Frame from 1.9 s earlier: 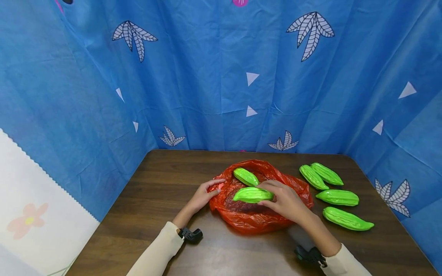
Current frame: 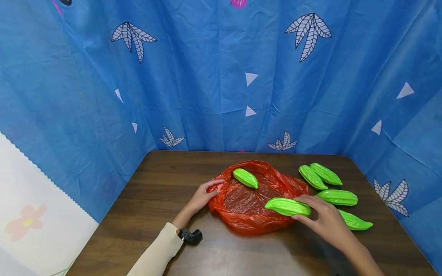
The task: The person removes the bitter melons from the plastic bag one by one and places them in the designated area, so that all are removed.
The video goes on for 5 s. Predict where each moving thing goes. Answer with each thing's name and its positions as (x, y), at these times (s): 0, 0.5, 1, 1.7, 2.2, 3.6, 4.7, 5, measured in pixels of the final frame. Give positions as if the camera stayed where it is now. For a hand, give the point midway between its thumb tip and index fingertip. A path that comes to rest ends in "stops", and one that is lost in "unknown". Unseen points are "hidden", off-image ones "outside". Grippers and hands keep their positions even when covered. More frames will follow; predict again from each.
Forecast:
green bitter melon: (288, 207) (300, 212) (312, 217) (327, 224) (333, 229) (334, 235) stops
right hand: (294, 211) (307, 215) (320, 221) (337, 229) (343, 235) (343, 238) (339, 227) (329, 218)

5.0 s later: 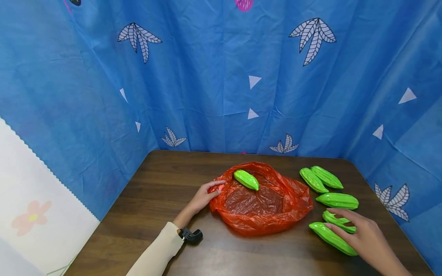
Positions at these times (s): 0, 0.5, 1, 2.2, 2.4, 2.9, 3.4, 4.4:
right hand: (329, 221) (308, 206) (294, 196) (261, 181) (256, 180) (249, 178) stops

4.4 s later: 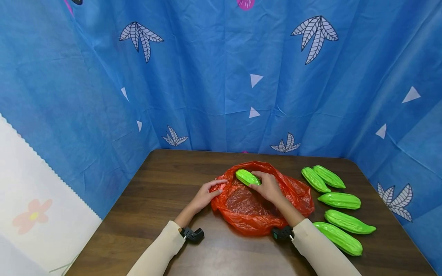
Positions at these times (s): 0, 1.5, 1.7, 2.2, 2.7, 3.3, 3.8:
green bitter melon: (249, 179) (260, 180) (264, 181) (277, 184) (289, 188) (304, 192) (315, 197)
right hand: (250, 180) (264, 183) (268, 185) (280, 188) (293, 192) (309, 196) (322, 200)

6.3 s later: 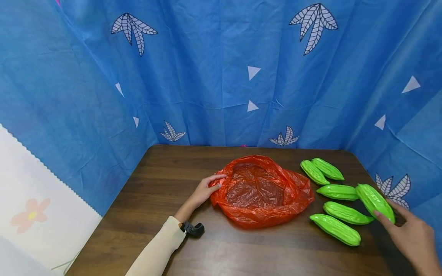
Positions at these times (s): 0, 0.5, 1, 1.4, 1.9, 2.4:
green bitter melon: (376, 204) (380, 209) (379, 214) stops
right hand: (389, 206) (394, 212) (394, 219) (391, 222) (391, 220) (395, 213)

